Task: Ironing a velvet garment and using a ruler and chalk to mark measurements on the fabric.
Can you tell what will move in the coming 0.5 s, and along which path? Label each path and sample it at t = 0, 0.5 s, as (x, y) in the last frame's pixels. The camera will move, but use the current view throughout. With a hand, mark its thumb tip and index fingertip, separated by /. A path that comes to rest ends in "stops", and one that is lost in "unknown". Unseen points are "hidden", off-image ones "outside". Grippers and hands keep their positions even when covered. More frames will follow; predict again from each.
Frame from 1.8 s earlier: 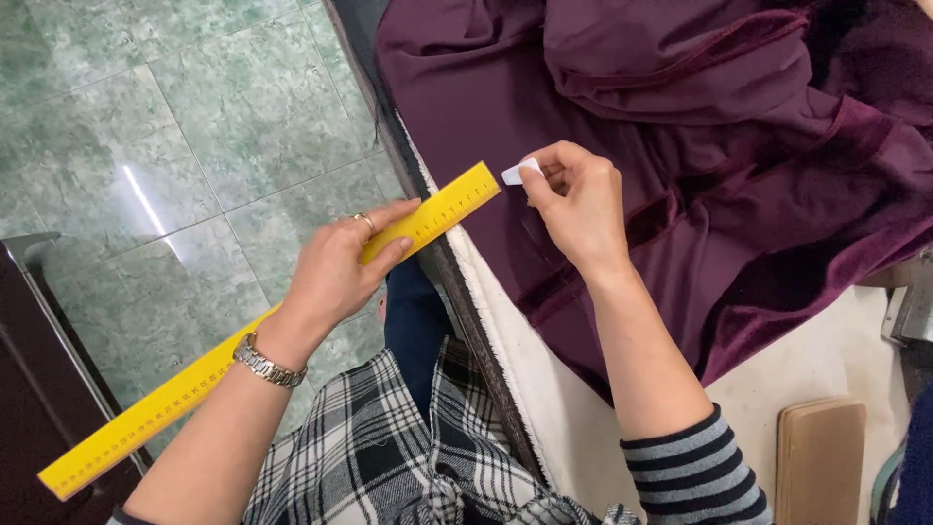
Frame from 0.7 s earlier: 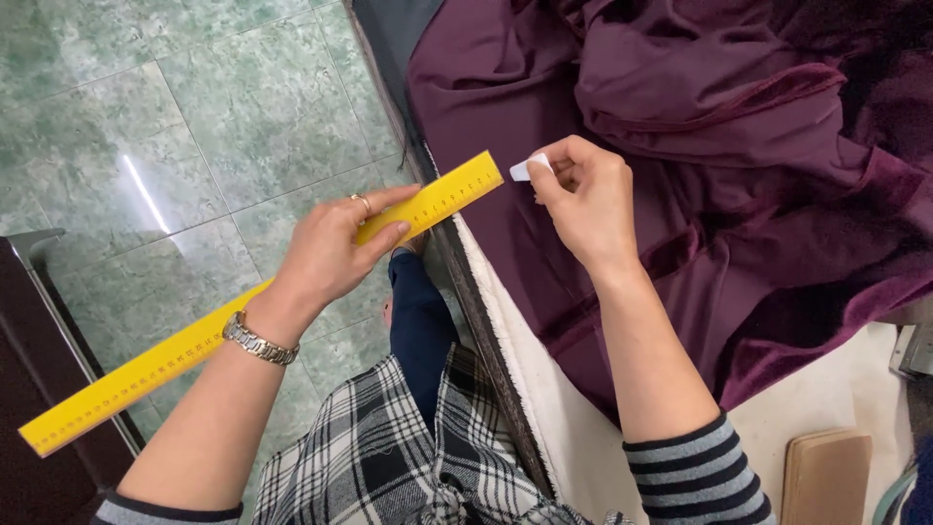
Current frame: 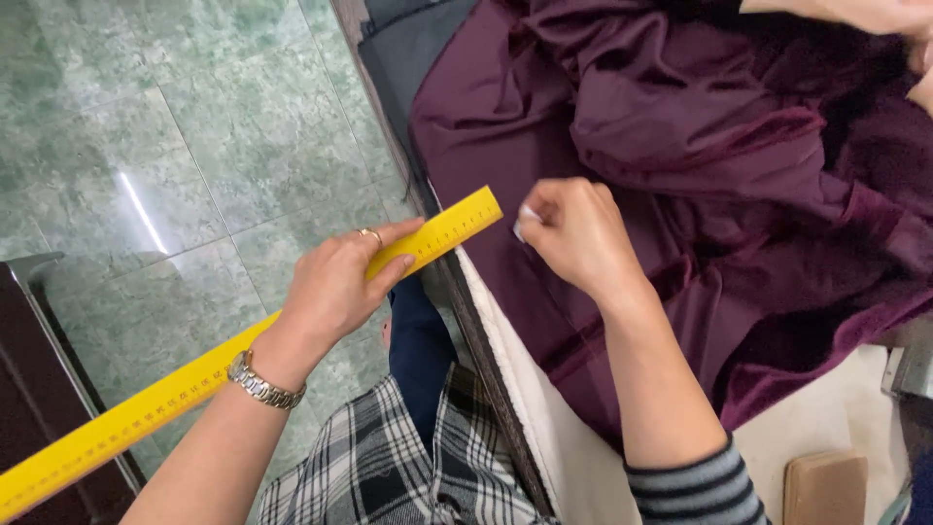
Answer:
yellow ruler: (241, 359) (218, 286)
white tailor's chalk: (525, 220) (505, 156)
left hand: (403, 257)/(418, 222) (376, 207)/(396, 178)
right hand: (527, 214)/(521, 212) (516, 156)/(509, 155)

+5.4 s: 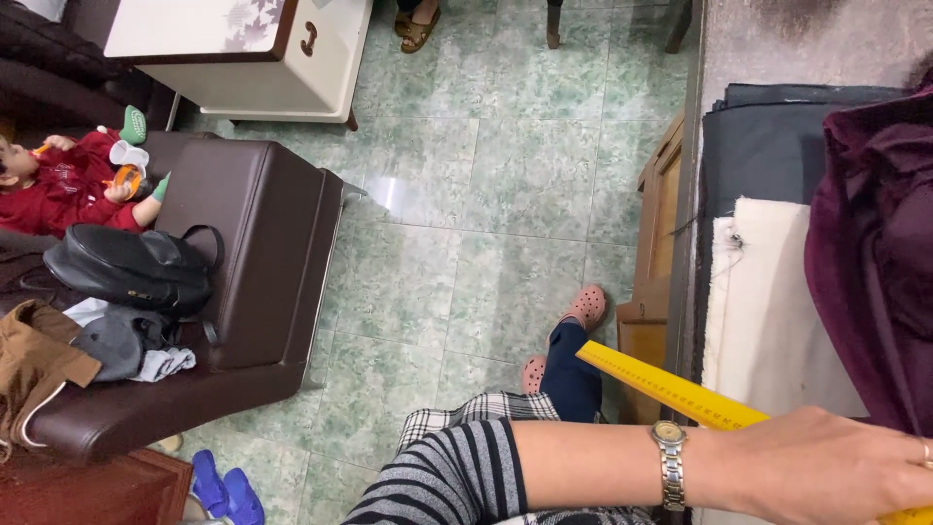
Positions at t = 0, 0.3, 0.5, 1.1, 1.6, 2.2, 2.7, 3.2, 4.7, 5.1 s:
yellow ruler: (773, 435) (825, 451) (785, 454) (765, 401) (928, 282) outside (833, 274) (746, 295) (844, 242) (844, 250)
purple velvet garment with peach bow: (879, 248) outside outside outside outside outside outside outside outside outside
left hand: (905, 512)/(913, 500) (830, 482)/(908, 470) (794, 486)/(852, 475) (813, 464)/(851, 465) outside (917, 309)/outside (815, 316)/(850, 325) (724, 339)/(748, 348) (875, 266)/(916, 241) (885, 271)/(910, 232)

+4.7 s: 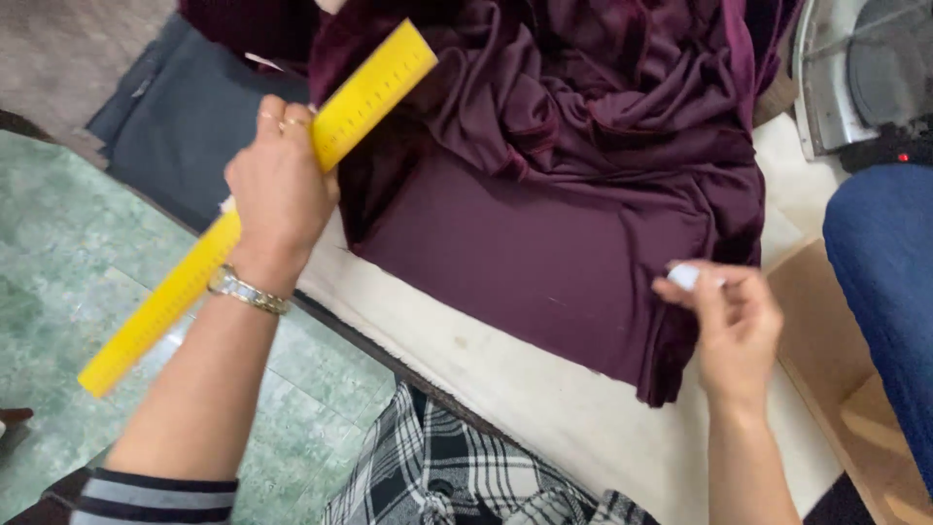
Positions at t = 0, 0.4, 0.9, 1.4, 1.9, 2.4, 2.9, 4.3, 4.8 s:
yellow ruler: (258, 207) (297, 189) (291, 171) (273, 210) (250, 332) (216, 398) (225, 199) (394, 289) (394, 289)
white tailor's chalk: (685, 277) (592, 281) (605, 293) (579, 333) (578, 303) (565, 278) (644, 298) hidden (728, 377)
purple velvet garment with peach bow: (547, 153) (552, 126) (550, 136) (558, 140) (540, 133) (540, 133) (540, 133) (540, 133) outside
left hand: (331, 164)/(314, 127) (346, 154)/(313, 117) (327, 167)/(279, 135) (303, 205)/(283, 162) (323, 238)/(274, 196) (313, 286)/(269, 235) (282, 176)/(210, 130) (379, 144)/(381, 150) outside
right hand: (703, 271)/(702, 278) (607, 277)/(602, 277) (618, 290)/(609, 291) (587, 326)/(581, 334) (585, 299)/(583, 304) (577, 273)/(571, 274) (650, 304)/(649, 299) (747, 335)/(743, 336) outside

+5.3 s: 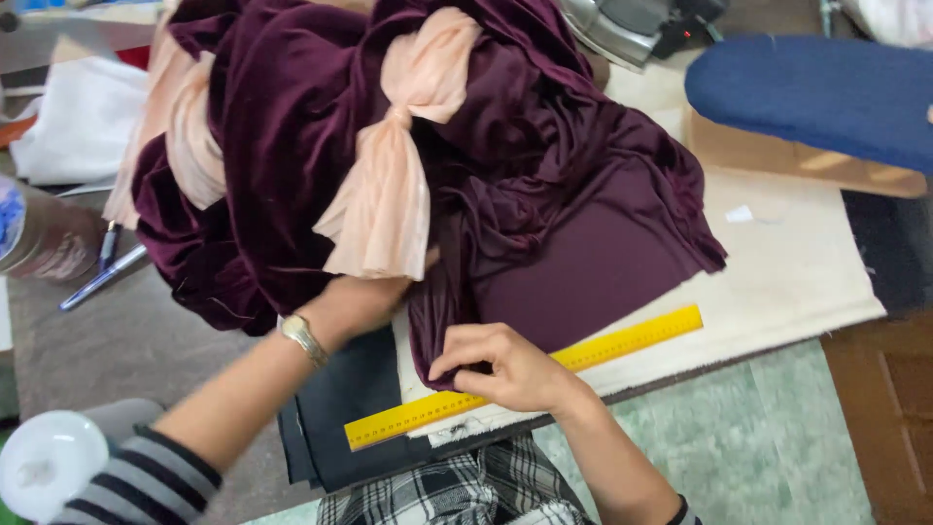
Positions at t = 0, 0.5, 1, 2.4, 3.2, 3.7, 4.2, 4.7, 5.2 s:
yellow ruler: (528, 373) (528, 373) (528, 373) (528, 373) (528, 373) (528, 373) (528, 373) (536, 378) (583, 392)
purple velvet garment with peach bow: (415, 168) (435, 175) (431, 197) (446, 224) (441, 227) (439, 227) (441, 230) (450, 233) (450, 233)
left hand: (407, 310)/(409, 291) (299, 204)/(290, 195) (385, 293)/(367, 282) (396, 324)/(405, 311) (368, 277)/(353, 280) (420, 306)/(419, 285) (455, 298)/(458, 274) (458, 438)/(445, 407) (449, 425)/(425, 394)
right hand: (455, 371)/(430, 373) (495, 405)/(478, 416) (500, 271)/(499, 241) (512, 236)/(514, 227) (526, 222)/(514, 208) (610, 275)/(596, 264) (591, 284)/(581, 277) (631, 371)/(625, 350) (662, 349)/(668, 353)

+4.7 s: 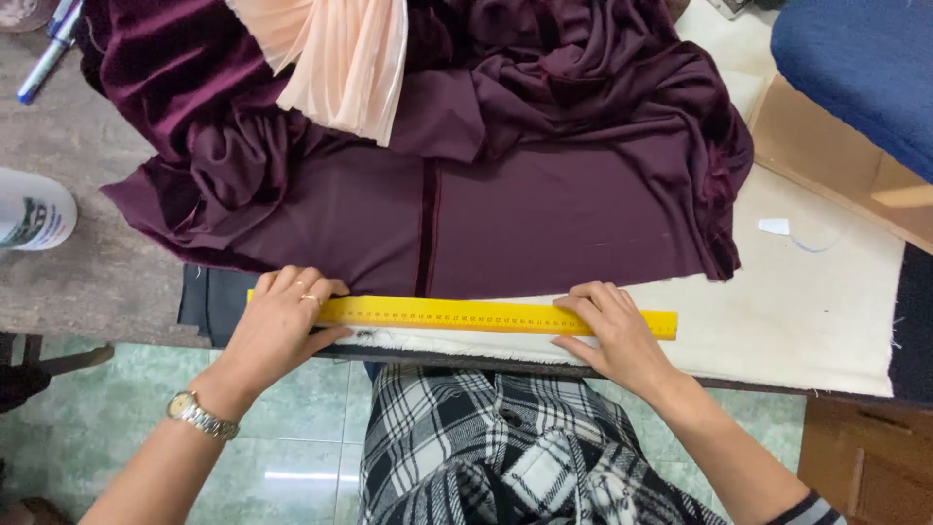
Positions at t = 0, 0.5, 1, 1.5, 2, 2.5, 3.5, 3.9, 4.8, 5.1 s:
yellow ruler: (464, 314) (509, 348) (798, 310) (775, 261) stops
left hand: (344, 334)/(339, 296) (336, 316)/(322, 273) (271, 254)/(271, 247) (333, 215)/(342, 196) (348, 206)/(360, 177) (402, 214)/(414, 179) (305, 269)/(306, 222) (253, 274)/(259, 234) (288, 284)/(263, 234) (214, 275)/(183, 239)
right hand: (558, 336)/(558, 311) (603, 327)/(608, 334) (893, 347)/(881, 389) (664, 243)/(671, 238) (457, 234)/(448, 217) (468, 215)/(463, 194) (567, 256)/(574, 206) (539, 262)/(540, 212) (791, 314)/(809, 280) (793, 319)/(814, 278)

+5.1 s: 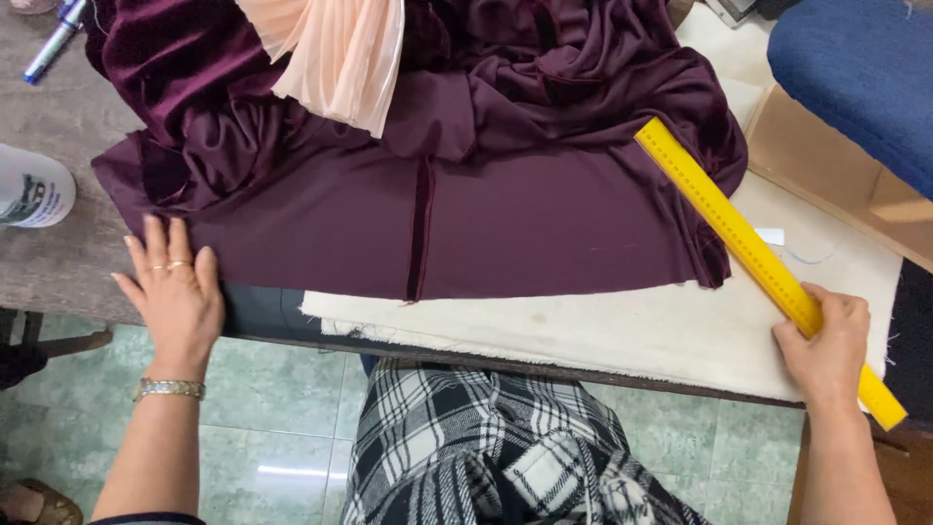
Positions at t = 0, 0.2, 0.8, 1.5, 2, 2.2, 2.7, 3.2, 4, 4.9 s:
yellow ruler: (770, 273) (777, 273) (409, 338) (247, 274) (225, 255) (238, 261) (239, 270) (233, 261) (241, 334) (438, 420)
white tailor's chalk: (773, 236) (773, 236) (773, 236) (759, 234) (776, 246) (678, 293) (484, 328) (449, 310) (399, 265) (455, 211)
left hand: (210, 254)/(181, 217) (183, 266)/(138, 230) (476, 340)/(467, 306) (303, 255)/(304, 242) (274, 252)/(299, 234) (296, 268)/(322, 240) (305, 281)/(330, 262) (313, 272)/(331, 257) (321, 325)/(336, 303) (444, 369)/(416, 338)
right hand: (787, 325)/(809, 285) (798, 334)/(818, 297) (570, 309)/(560, 281) (760, 226)/(788, 229) (763, 245)/(788, 254) (667, 294)/(680, 301) (481, 332)/(486, 323) (447, 313)/(457, 308) (404, 261)/(411, 261) (459, 208)/(456, 207)

